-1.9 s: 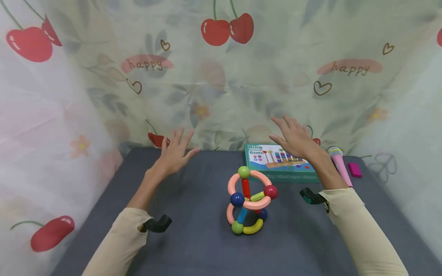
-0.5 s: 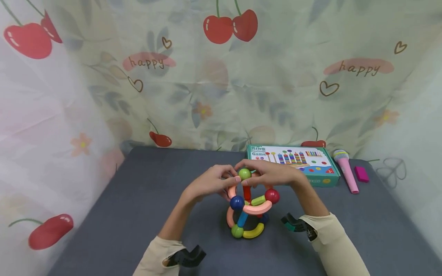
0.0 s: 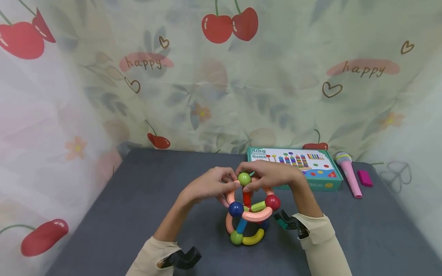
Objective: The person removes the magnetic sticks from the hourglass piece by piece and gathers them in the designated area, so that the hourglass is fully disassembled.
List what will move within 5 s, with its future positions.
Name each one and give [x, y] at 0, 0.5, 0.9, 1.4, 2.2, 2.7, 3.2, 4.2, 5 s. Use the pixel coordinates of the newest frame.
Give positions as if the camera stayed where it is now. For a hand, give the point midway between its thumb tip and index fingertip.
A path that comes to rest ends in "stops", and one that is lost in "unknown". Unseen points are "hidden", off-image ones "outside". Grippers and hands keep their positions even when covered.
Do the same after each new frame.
pink curved magnetic stick: [231, 195] [230, 196] [230, 196] [229, 187] [226, 184] [192, 163] [142, 172] [138, 157] [137, 159]
left hand: [239, 184] [239, 184] [238, 185] [237, 181] [236, 184] [194, 167] [147, 172] [139, 162] [235, 172]
right hand: [239, 184] [238, 185] [238, 185] [238, 185] [239, 185] [237, 178] [236, 177] [239, 177] [246, 177]

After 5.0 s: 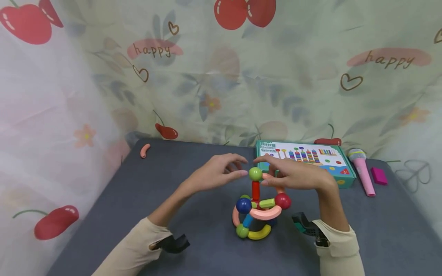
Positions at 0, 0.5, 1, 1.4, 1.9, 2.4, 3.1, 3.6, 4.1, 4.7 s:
green magnetic ball: [256, 174] [255, 172] [254, 171] [250, 169] [220, 163] [173, 146] [178, 139] stops
left hand: [245, 167] [263, 173] [261, 173] [257, 171] [226, 163] [179, 145] [180, 138] [179, 139] [219, 140] [255, 174]
right hand: [256, 172] [260, 180] [260, 181] [258, 179] stops

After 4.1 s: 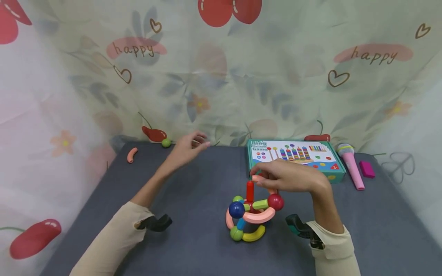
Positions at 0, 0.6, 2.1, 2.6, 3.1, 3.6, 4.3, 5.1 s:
pink curved magnetic stick: [269, 189] [265, 183] [267, 173] [202, 156] [152, 152] [138, 154] [140, 154] [140, 159]
red magnetic ball: [276, 202] [276, 202] [276, 205] [274, 202] [274, 202] [274, 202] [273, 199] [270, 194]
left hand: [209, 141] [247, 175] [252, 167] [196, 158] [149, 153] [136, 155] [138, 155] [242, 213]
right hand: [251, 180] [252, 179] [268, 211] [266, 209] [265, 208] [265, 207] [265, 205] [263, 197]

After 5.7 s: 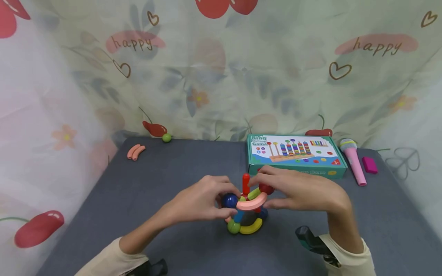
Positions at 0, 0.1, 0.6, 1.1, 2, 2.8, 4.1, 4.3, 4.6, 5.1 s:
blue magnetic ball: [230, 201] [230, 200] [227, 197] [224, 195] [222, 194] [193, 160] [172, 139] stops
pink curved magnetic stick: [253, 204] [252, 203] [249, 202] [244, 200] [243, 203] [243, 199] stops
left hand: [238, 204] [237, 203] [233, 199] [232, 198] [231, 197] [197, 159] [175, 138] [175, 136] [173, 135] [172, 132]

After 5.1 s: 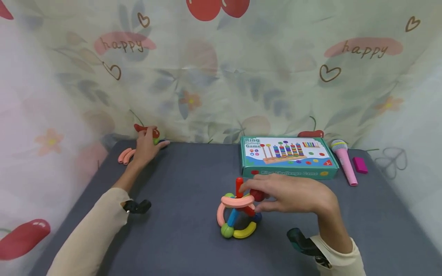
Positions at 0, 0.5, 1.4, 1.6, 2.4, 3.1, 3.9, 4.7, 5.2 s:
pink curved magnetic stick: [238, 202] [237, 203] [237, 201] [237, 200] [232, 196] [156, 156] [137, 154] [136, 154] [133, 157]
left hand: [165, 134] [160, 142] [227, 204] [226, 202] [221, 195] [157, 163] [138, 160] [136, 162] [233, 181]
right hand: [246, 203] [245, 204] [250, 202] [249, 203] [246, 202] [252, 201] [249, 200] [247, 200] [248, 193]

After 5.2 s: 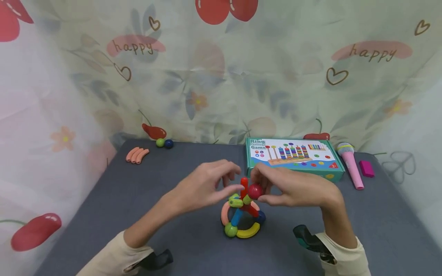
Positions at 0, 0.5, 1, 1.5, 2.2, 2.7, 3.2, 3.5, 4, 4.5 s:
red magnetic ball: [255, 192] [251, 192] [251, 195] [213, 158] [177, 141] stops
left hand: [238, 181] [252, 192] [255, 197] [217, 159] [180, 141] [180, 142] [179, 140] [174, 141] [172, 140] [227, 198]
right hand: [253, 193] [252, 199] [256, 201] [245, 202] [246, 201] [247, 202] [247, 202] [247, 202] [246, 201] [256, 202]

